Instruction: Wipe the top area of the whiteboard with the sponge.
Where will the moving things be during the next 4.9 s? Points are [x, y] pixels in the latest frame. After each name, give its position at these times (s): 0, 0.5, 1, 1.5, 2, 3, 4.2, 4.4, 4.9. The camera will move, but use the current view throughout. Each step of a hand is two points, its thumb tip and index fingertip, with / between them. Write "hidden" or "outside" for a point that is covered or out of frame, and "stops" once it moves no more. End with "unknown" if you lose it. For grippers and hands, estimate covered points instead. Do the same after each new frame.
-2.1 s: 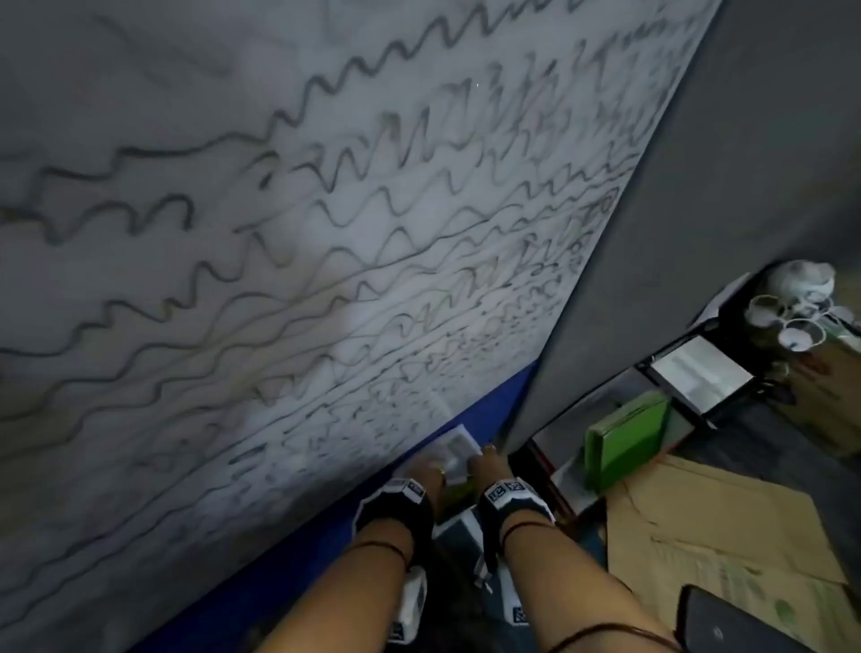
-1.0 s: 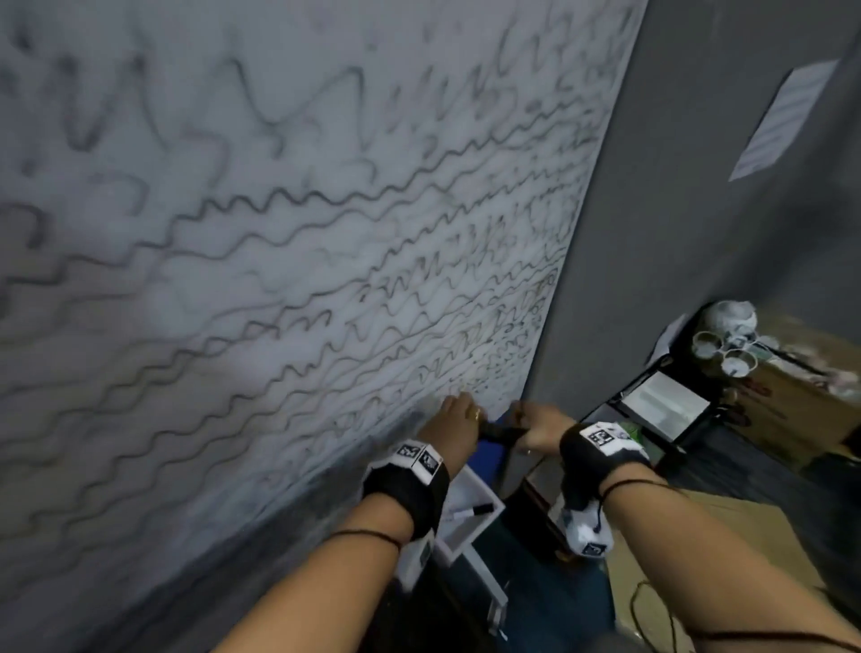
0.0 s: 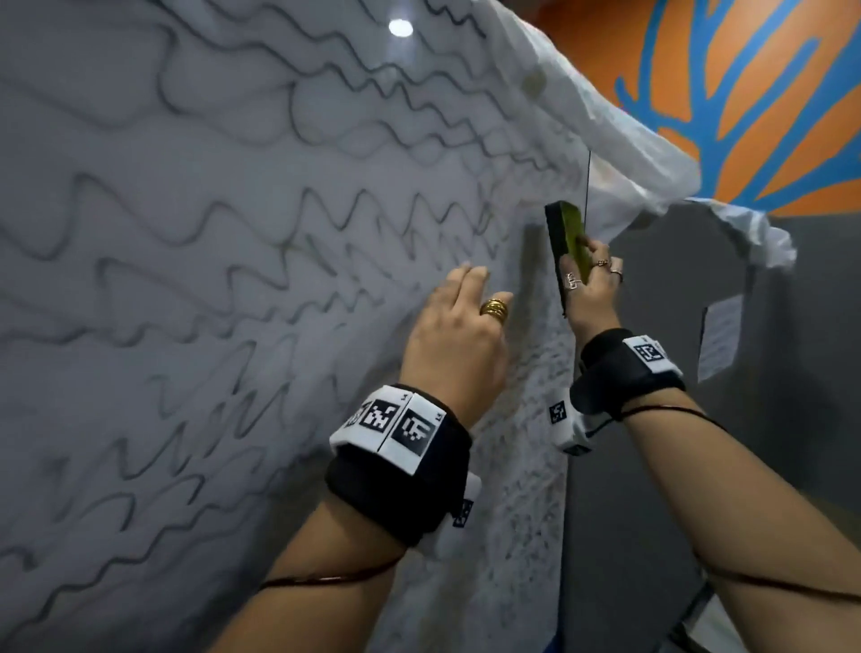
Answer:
yellow-green sponge with black base: [568, 250] [585, 180] [583, 149] [562, 127] [573, 132] [544, 83] [510, 72] [464, 44] [458, 43]
white cloth sheet: [612, 141] [645, 137] [660, 156] [661, 139] [657, 142] [665, 126] [647, 117] stops
left hand: [499, 334]/[499, 313] [540, 115]/[532, 92] [545, 55]/[528, 36] [521, 45]/[555, 2] [504, 52]/outside [486, 11]/outside outside outside outside
right hand: [565, 259]/[579, 241] [589, 192]/[592, 164] [575, 167]/[584, 132] [556, 148]/[571, 98] [564, 149]/[579, 101] [532, 103]/[544, 48] [501, 97]/[513, 34] [453, 89]/[461, 4] [451, 82]/[453, 3]

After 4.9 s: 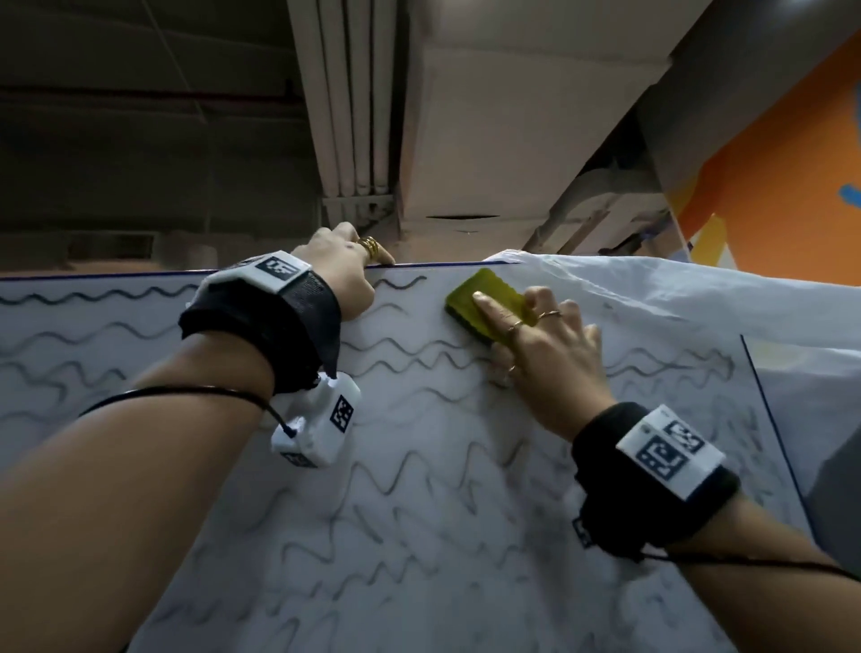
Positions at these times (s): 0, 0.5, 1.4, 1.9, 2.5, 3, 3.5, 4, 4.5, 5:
yellow-green sponge with black base: [491, 308] [423, 296] [285, 297] [205, 301] [212, 303] [156, 290] [43, 296] outside outside outside
left hand: [353, 279]/[395, 259] [306, 295]/[353, 245] [158, 305]/[214, 247] [112, 315]/[162, 250] [111, 324]/[163, 250] outside/[63, 242] outside/[39, 257] outside outside outside
right hand: [491, 338]/[480, 283] [420, 326]/[417, 266] [281, 326]/[272, 266] [197, 328]/[204, 271] [204, 342]/[211, 289] [147, 324]/[144, 272] [34, 334]/[42, 286] outside outside outside

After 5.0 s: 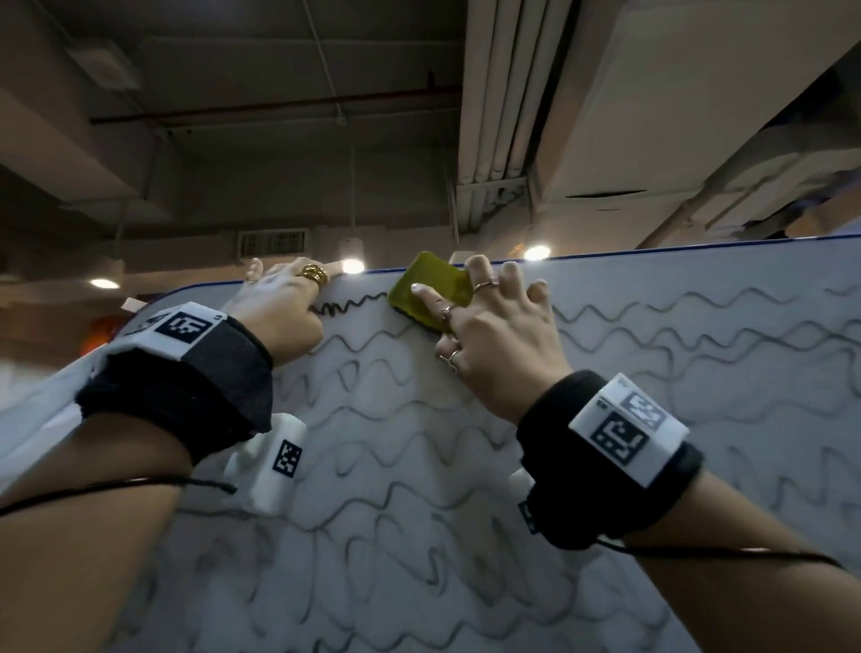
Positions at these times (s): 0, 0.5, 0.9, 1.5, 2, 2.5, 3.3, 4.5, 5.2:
yellow-green sponge with black base: [432, 291] [389, 322] [347, 320] [338, 320] [311, 310] [281, 320] [207, 349] [164, 327] [112, 432]
left hand: [298, 312]/[332, 275] [265, 326]/[314, 260] [259, 324]/[310, 261] [237, 330]/[285, 262] [181, 340]/[240, 265] [174, 335]/[227, 265] [130, 359]/[156, 284] [67, 357]/[128, 315] [99, 369]/[133, 314]
right hand: [437, 329]/[415, 274] [396, 364]/[374, 315] [350, 361]/[333, 300] [338, 362]/[320, 297] [308, 347]/[290, 291] [280, 359]/[259, 308] [212, 381]/[174, 337] [177, 364]/[143, 320] [116, 465]/[84, 441]

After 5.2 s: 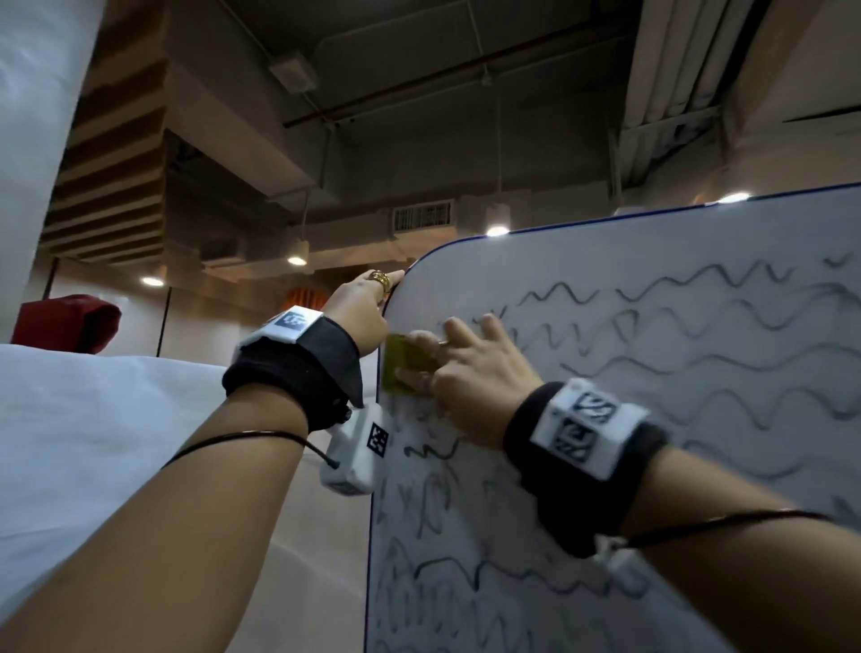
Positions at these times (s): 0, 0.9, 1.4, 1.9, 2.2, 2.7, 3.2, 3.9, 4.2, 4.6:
yellow-green sponge with black base: [414, 365] [476, 343] [494, 323] [526, 322] [518, 327] [560, 328] [576, 332] [690, 281] [690, 313] [726, 287]
left hand: [385, 315]/[402, 269] [432, 267]/[439, 243] [435, 263]/[439, 248] [451, 267]/[439, 249] [464, 250]/[453, 250] [519, 241]/[523, 217] [539, 247]/[524, 220] [566, 242]/[550, 214] [648, 225]/[644, 200] [641, 229]/[643, 198]
right hand: [423, 393]/[394, 371] [505, 398]/[471, 357] [513, 369]/[479, 331] [544, 379]/[515, 333] [535, 391]/[511, 349] [588, 384]/[552, 353] [610, 391]/[566, 356] [704, 344]/[667, 294] [726, 378]/[672, 338] [769, 348]/[713, 304]

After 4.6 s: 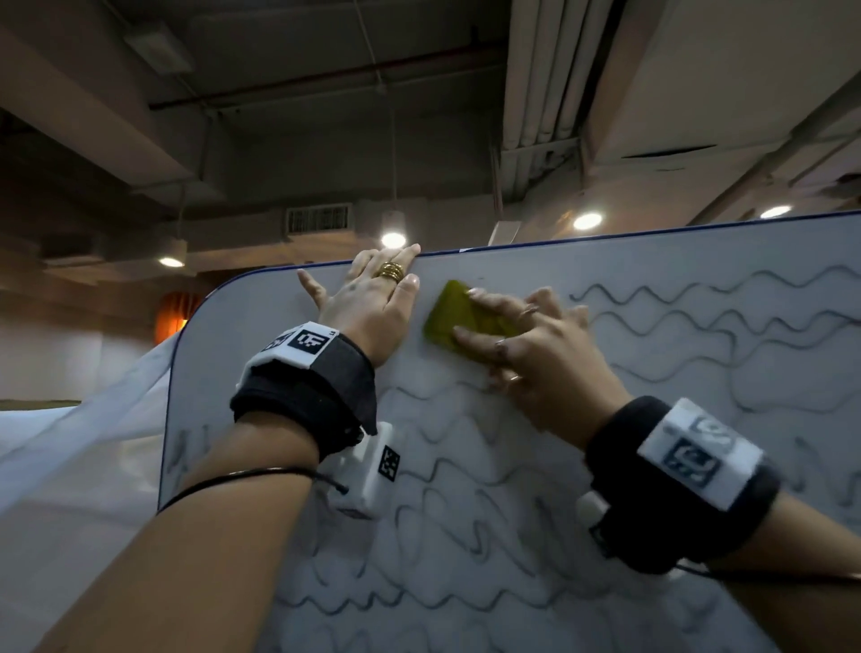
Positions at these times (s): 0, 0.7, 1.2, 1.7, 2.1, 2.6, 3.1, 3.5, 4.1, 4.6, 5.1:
yellow-green sponge with black base: [468, 322] [564, 280] [585, 295] [626, 286] [692, 292] [717, 284] [796, 288] [841, 303] [856, 281] outside outside
left hand: [407, 268]/[418, 237] [410, 267]/[421, 242] [444, 275]/[445, 239] [559, 252]/[555, 232] [574, 271]/[558, 233] [577, 273]/[558, 233] [624, 261]/[604, 228] [745, 246]/[722, 217] [753, 256]/[731, 216] [762, 265]/[736, 215] [795, 244]/[750, 218]
right hand: [496, 374]/[461, 336] [573, 322]/[546, 287] [580, 344]/[559, 301] [621, 333]/[601, 285] [692, 333]/[671, 286] [715, 322]/[696, 274] [794, 327]/[783, 270] [841, 346]/[815, 295] outside/[843, 262] outside outside

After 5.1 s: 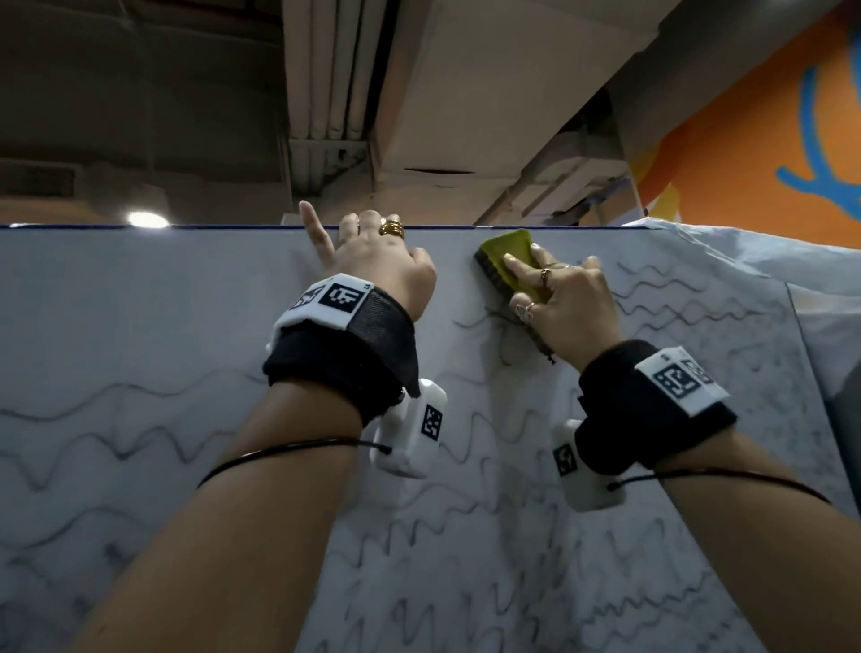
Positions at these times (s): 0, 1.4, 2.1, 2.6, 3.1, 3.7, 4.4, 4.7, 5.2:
yellow-green sponge with black base: [515, 276] [592, 275] [632, 313] [673, 304] [730, 293] [716, 284] [776, 294] [779, 310] [720, 292]
white cloth sheet: [787, 269] [787, 269] [787, 269] [787, 269] outside outside outside outside outside
left hand: [405, 241]/[388, 216] [494, 272]/[495, 212] [521, 269]/[505, 217] [600, 270]/[578, 219] [655, 267]/[632, 227] [684, 245]/[684, 209] [698, 246]/[683, 209] [683, 246]/[684, 206] [614, 260]/[636, 210]
right hand: [507, 293]/[505, 254] [590, 291]/[581, 257] [633, 331]/[628, 291] [671, 323]/[660, 285] [732, 309]/[719, 274] [726, 305]/[705, 280] [771, 304]/[772, 274] [780, 326]/[773, 292] [721, 315]/[708, 281]

